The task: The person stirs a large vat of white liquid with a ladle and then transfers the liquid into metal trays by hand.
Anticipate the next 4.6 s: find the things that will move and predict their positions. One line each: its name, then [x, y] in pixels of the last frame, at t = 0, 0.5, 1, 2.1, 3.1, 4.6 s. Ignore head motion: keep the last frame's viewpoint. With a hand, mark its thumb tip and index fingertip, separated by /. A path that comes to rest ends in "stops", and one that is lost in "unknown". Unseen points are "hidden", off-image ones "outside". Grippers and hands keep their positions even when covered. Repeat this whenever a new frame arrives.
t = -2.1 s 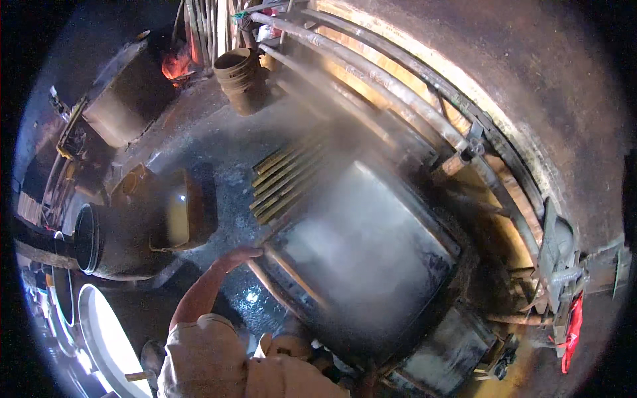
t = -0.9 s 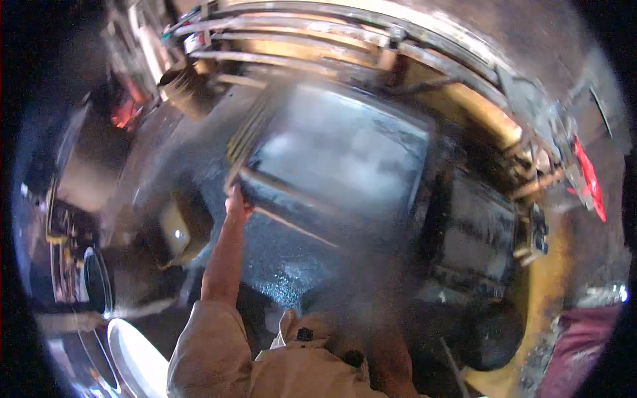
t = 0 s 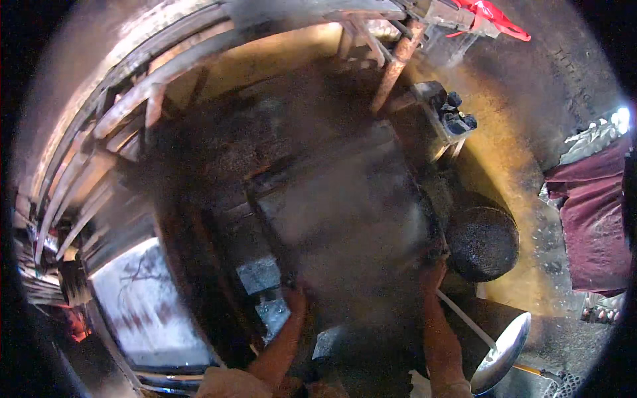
wood-framed metal tray: [343, 219] [354, 218] [337, 237] [342, 238] [332, 229] [145, 291]
left hand: [304, 279]/[291, 274] [288, 271]/[288, 270] [245, 274]/[240, 272] [261, 265]/[262, 269] [267, 248]/[266, 248] [103, 301]/[101, 300]
right hand: [425, 263]/[435, 255] [447, 256]/[450, 252] [401, 278]/[406, 274] [404, 289]/[410, 278] [403, 221]/[407, 219] [236, 240]/[248, 230]

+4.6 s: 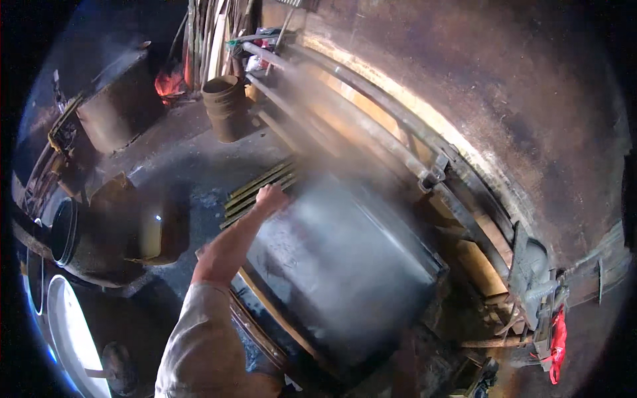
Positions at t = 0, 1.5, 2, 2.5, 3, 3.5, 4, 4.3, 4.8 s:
wood-framed metal tray: [336, 274] [321, 300] [334, 289] stops
wood-framed rusty metal tray: hidden [407, 393] [407, 393] [411, 376] [419, 380] [432, 384] [429, 378] [421, 377] [407, 363]
left hand: [287, 202]/[280, 192] [217, 250]/[226, 254] [341, 394]/[338, 387] [386, 332]/[378, 326] [351, 352]/[348, 354] [359, 368]/[356, 358] [372, 385]/[365, 370] [390, 389]/[379, 375] [359, 331]/[352, 316]
right hand: [403, 336]/[403, 335] [332, 392]/[332, 385] outside/[341, 395] outside outside outside [414, 391]/[412, 391] [425, 385]/[422, 384] [476, 377]/[472, 370]

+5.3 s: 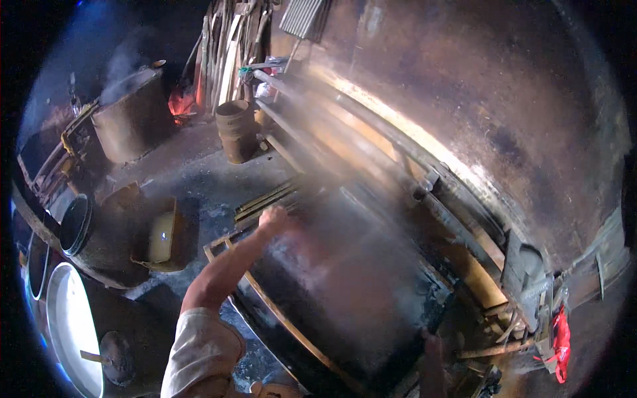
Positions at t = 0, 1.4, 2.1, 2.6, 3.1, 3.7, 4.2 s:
wood-framed rusty metal tray: [343, 287] [314, 273] [323, 267] stops
left hand: [298, 224]/[282, 216] [213, 230]/[218, 236] [227, 263]/[230, 266] outside outside/[321, 391] [341, 382]/[337, 377] [383, 385]/[379, 381]
right hand: [430, 328]/[428, 325] [341, 388]/[341, 380] outside/[336, 396] outside outside outside outside

